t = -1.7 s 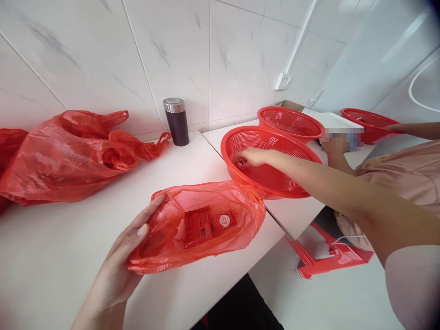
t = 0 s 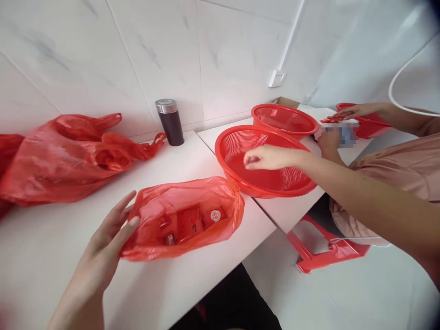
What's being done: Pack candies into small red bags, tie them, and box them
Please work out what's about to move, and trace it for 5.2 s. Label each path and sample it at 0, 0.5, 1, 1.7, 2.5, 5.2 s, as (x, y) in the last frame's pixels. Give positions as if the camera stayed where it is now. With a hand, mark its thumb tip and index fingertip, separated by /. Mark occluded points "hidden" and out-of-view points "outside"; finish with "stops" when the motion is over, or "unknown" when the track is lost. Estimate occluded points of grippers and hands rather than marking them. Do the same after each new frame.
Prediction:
small red plastic bag: (184, 218) (153, 232) (76, 227) (119, 232) (101, 241) (131, 263)
left hand: (137, 215)/(131, 194) (48, 241)/(56, 241) unknown
right hand: (247, 171)/(246, 170) (230, 181)/(222, 175) (168, 98)/(175, 93) (177, 219)/(183, 179) (162, 225)/(140, 224) (216, 188)/(212, 201)

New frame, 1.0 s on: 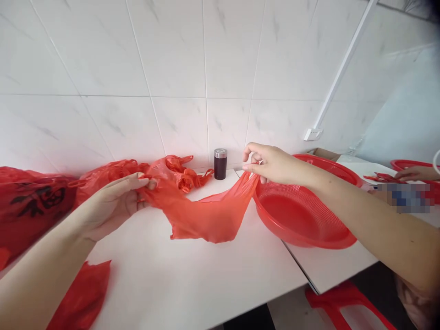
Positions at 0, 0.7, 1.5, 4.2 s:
small red plastic bag: (204, 215) (196, 230) (188, 231) (211, 245)
left hand: (150, 177)/(152, 182) (170, 211)/(167, 223) (171, 211)/(170, 218) (171, 230)/(169, 233)
right hand: (244, 167)/(246, 163) (222, 235)/(228, 206) (216, 234)/(206, 228) (257, 217)/(254, 226)

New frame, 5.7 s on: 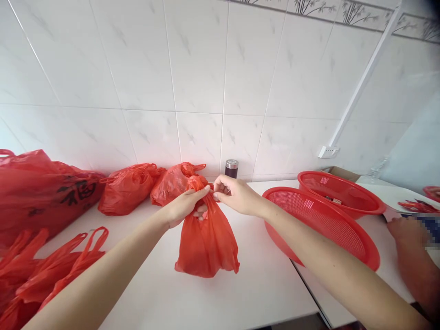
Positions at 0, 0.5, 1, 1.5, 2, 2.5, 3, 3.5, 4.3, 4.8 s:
small red plastic bag: (206, 237) (206, 225) (199, 246) (209, 243) (219, 245) (207, 228) (209, 237) (211, 236) (221, 244) (223, 248)
left hand: (211, 187)/(210, 203) (195, 207)/(205, 206) (194, 214)/(205, 206) (194, 228)/(202, 228) (211, 230)/(217, 222) (193, 225)/(194, 216) (195, 232)/(202, 222) (198, 228)/(204, 220) (211, 238)/(213, 235) (217, 237)/(218, 231)
right hand: (217, 194)/(218, 193) (211, 192)/(205, 193) (217, 200)/(215, 210) (228, 195)/(226, 202) (226, 216)/(223, 221) (238, 210)/(234, 215) (210, 222)/(216, 224) (216, 223)/(214, 224) (228, 209)/(226, 221) (229, 211)/(221, 213)

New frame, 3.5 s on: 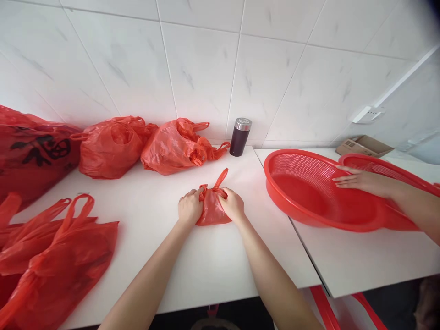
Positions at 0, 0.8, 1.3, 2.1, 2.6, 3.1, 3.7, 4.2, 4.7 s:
small red plastic bag: (213, 206) (225, 219) (227, 222) hidden outside outside outside hidden hidden
left hand: (199, 198)/(205, 189) (214, 218)/(216, 212) (221, 214)/(222, 206) unknown
right hand: (219, 194)/(217, 195) (234, 181)/(230, 193) (237, 186)/(227, 186) (135, 282)/(136, 275) outside outside outside outside outside

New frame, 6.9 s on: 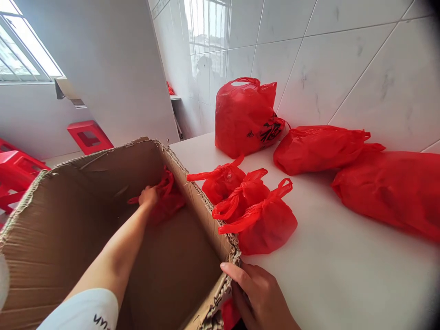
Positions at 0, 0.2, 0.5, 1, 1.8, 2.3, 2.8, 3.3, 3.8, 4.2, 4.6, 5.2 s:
small tied red bag: (164, 200) (164, 199) (165, 199) (166, 197) (167, 208) hidden hidden hidden hidden hidden hidden hidden
small tied red bag: (222, 183) (222, 183) (222, 183) (222, 183) (178, 131) (155, 217) (167, 202) (177, 211) (177, 211) (177, 211) hidden hidden
small tied red bag: (245, 197) (245, 197) (245, 197) (245, 197) (245, 197) (245, 197) (245, 197) (218, 190) (169, 177) (175, 205) (179, 225) (179, 225)

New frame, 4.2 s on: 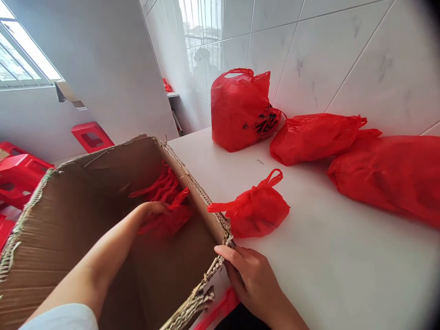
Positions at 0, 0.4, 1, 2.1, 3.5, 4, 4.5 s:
small tied red bag: (169, 194) (176, 213) (176, 213) hidden hidden hidden hidden
small tied red bag: (258, 212) (258, 212) (256, 206) hidden (180, 217) hidden hidden
right hand: (232, 263)/(216, 250) (232, 262)/(216, 249) (232, 264)/(215, 249) (232, 263)/(215, 250) (231, 267)/(215, 249) outside/(414, 310) outside

